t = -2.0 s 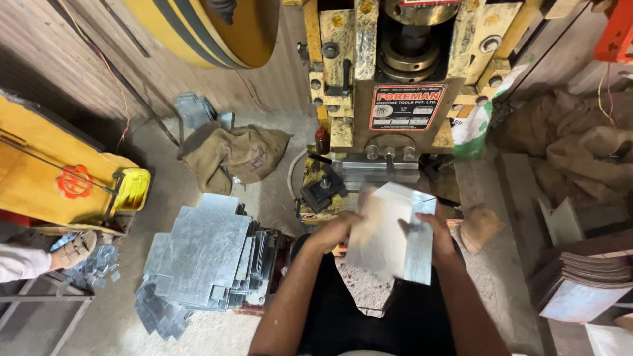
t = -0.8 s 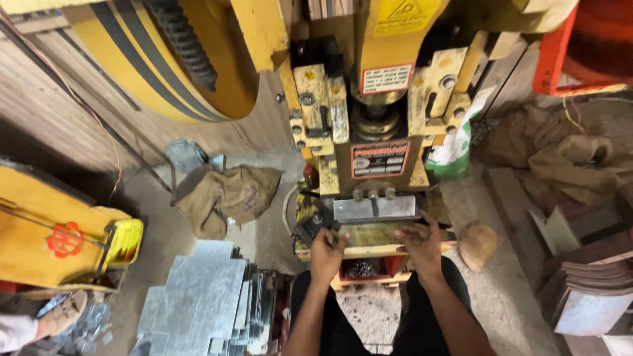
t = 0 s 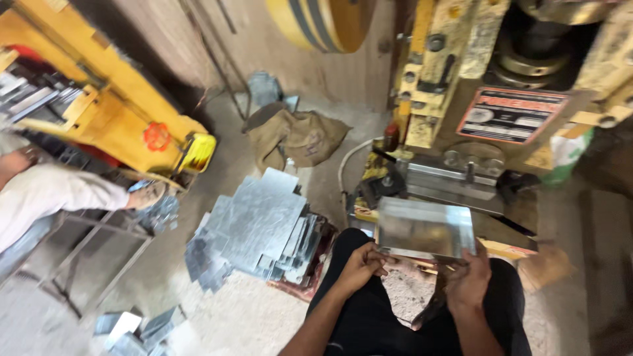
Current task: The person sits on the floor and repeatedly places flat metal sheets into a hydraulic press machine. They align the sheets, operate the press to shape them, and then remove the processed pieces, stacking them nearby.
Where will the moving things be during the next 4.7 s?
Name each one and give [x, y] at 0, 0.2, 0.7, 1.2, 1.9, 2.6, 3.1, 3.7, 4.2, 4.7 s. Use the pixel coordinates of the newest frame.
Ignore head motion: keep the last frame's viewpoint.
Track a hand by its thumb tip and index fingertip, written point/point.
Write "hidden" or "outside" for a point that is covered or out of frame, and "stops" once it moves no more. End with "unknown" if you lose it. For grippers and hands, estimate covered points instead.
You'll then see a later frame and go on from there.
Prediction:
galvanized metal sheet: [425, 229] [294, 302] hidden hidden hidden hidden hidden hidden [204, 344] [204, 344]
galvanized metal sheet: [261, 218] [261, 218] [261, 218] [233, 217] [351, 244] [449, 227] [452, 226] [444, 218] [503, 231] [492, 238]
left hand: [383, 260]/[383, 253] [384, 261]/[384, 253] [294, 205]/[267, 189] [241, 207]/[201, 201] [319, 218]/[312, 223] [404, 235]/[409, 239] [404, 230]/[410, 229] [374, 211]/[384, 211] [312, 229]/[282, 201] [350, 244]/[335, 229]
right hand: [468, 252]/[469, 236] [353, 307]/[342, 309] [346, 343]/[327, 327] [389, 341]/[374, 331] [413, 312]/[408, 285] [488, 265]/[498, 246] [504, 254]/[498, 239] [494, 219]/[484, 220] [517, 262]/[524, 246] [495, 270]/[504, 255]

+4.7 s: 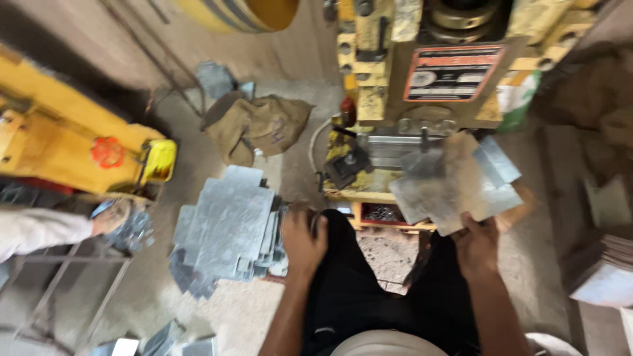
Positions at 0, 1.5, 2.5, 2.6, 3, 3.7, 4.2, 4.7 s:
galvanized metal sheet: [457, 184] [416, 175] [417, 165] [427, 156] [447, 172] [416, 167] [421, 148] [423, 170]
left hand: [324, 220]/[307, 207] [372, 204]/[378, 204] [350, 186]/[374, 187] [350, 185]/[376, 186] [384, 193]/[400, 190] [383, 199]/[387, 198] [415, 200]/[416, 197] [421, 188]/[417, 205]
right hand: [464, 214]/[471, 197] [491, 204]/[458, 194] [493, 190]/[453, 185] [498, 181]/[459, 180] [476, 192]/[480, 181] [423, 195]/[419, 199] [432, 200]/[424, 200] [485, 187]/[447, 187]

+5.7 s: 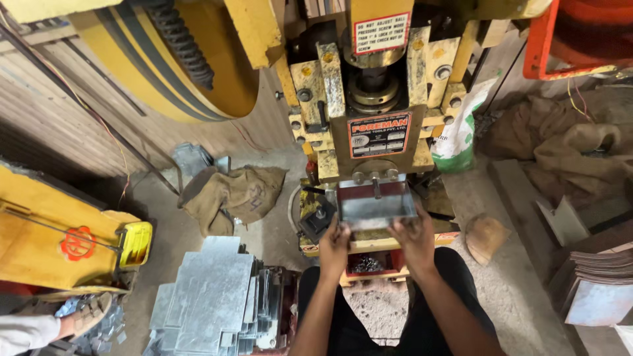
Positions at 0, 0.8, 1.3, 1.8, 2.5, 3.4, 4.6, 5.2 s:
galvanized metal sheet: [376, 204] [375, 202] [380, 230] [250, 348] outside hidden hidden hidden
galvanized metal sheet: [211, 292] [211, 292] [211, 292] [211, 292] [203, 278] [365, 253] [382, 209] [392, 224]
left hand: [349, 233]/[337, 215] [348, 224]/[336, 210] [364, 269]/[337, 239] [366, 289]/[366, 277] [189, 263]/[164, 269] [326, 244]/[329, 249] [325, 232]/[351, 239] [357, 253]/[391, 244]
right hand: [394, 223]/[411, 204] [399, 219]/[415, 207] [428, 222]/[418, 219] [323, 312]/[318, 335] [327, 317]/[316, 321] [398, 292]/[393, 277] [443, 221]/[429, 220] [397, 278]/[382, 280]

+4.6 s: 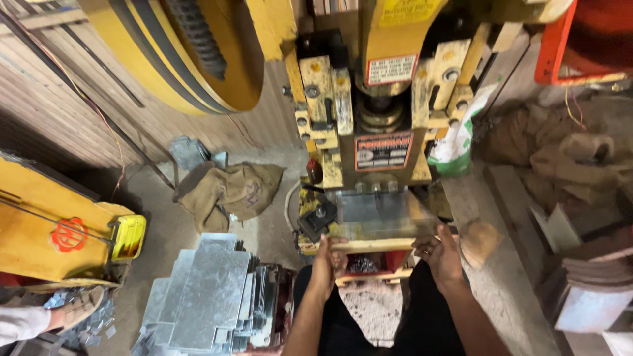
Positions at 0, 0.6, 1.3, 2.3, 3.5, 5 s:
galvanized metal sheet: [381, 213] [392, 228] [385, 227] [368, 225] [369, 221] [401, 273]
left hand: [322, 234]/[348, 241] [354, 256]/[388, 247] [345, 248]/[348, 248] [321, 243]/[345, 247] [345, 247]/[341, 232] [375, 264]/[378, 272]
right hand: [440, 227]/[426, 225] [392, 282]/[377, 284] [425, 253]/[417, 245] [437, 232]/[408, 238] [389, 246]/[385, 250] [444, 238]/[429, 237]

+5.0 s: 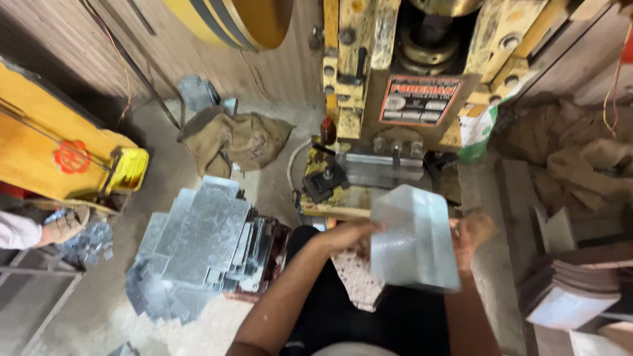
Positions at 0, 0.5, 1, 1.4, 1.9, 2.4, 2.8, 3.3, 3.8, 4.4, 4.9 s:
galvanized metal sheet: [413, 238] [409, 173] [401, 165] [407, 162] [391, 199] [127, 329] outside outside hidden hidden hidden
galvanized metal sheet: [208, 230] [208, 230] [208, 230] [208, 230] [208, 230] [208, 230] [208, 230] [193, 217] [236, 193] [400, 218] [390, 198]
left hand: [382, 227]/[383, 234] [362, 214]/[344, 190] [353, 190]/[349, 174] [357, 186]/[342, 190] [367, 239]/[359, 220] [354, 249]/[354, 239] [254, 210]/[227, 193] [192, 195]/[151, 191] [255, 207]/[262, 199] [344, 224]/[350, 215] [355, 221]/[360, 221]
right hand: [455, 213]/[439, 210] [401, 213]/[429, 188] [410, 198]/[431, 176] [415, 194]/[442, 177] [437, 204]/[438, 200] [293, 308]/[277, 322] [308, 308]/[295, 301] [340, 282]/[329, 279] [403, 262]/[387, 262] [433, 234]/[428, 220] [432, 219]/[433, 203]

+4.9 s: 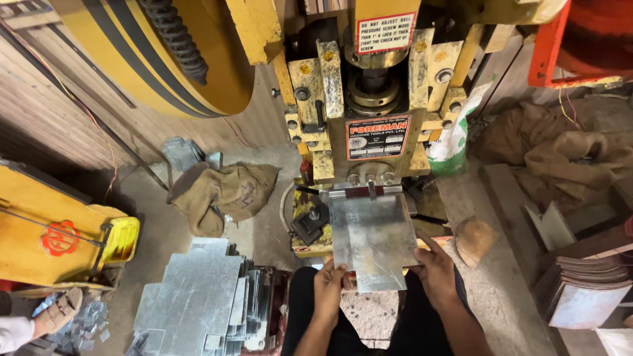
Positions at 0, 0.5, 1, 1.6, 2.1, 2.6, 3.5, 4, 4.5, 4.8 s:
galvanized metal sheet: [373, 235] [375, 236] [378, 218] [395, 237] [382, 233] [375, 228] [381, 225] [374, 225] [376, 214] [374, 210]
left hand: [344, 264]/[350, 263] [338, 256]/[346, 260] [321, 247]/[344, 245] [359, 261]/[375, 246] [344, 256]/[350, 259] [336, 255]/[344, 260] [352, 253]/[354, 244] [344, 249]/[339, 234] [378, 282]/[384, 283] [378, 219]/[391, 236]
right hand: [417, 250]/[415, 233] [424, 244]/[416, 234] [443, 230]/[425, 222] [383, 341]/[371, 347] [425, 257]/[418, 243] [424, 241]/[415, 231] [398, 256]/[402, 247] [387, 255]/[383, 257] [389, 259]/[388, 250] [416, 248]/[397, 254]

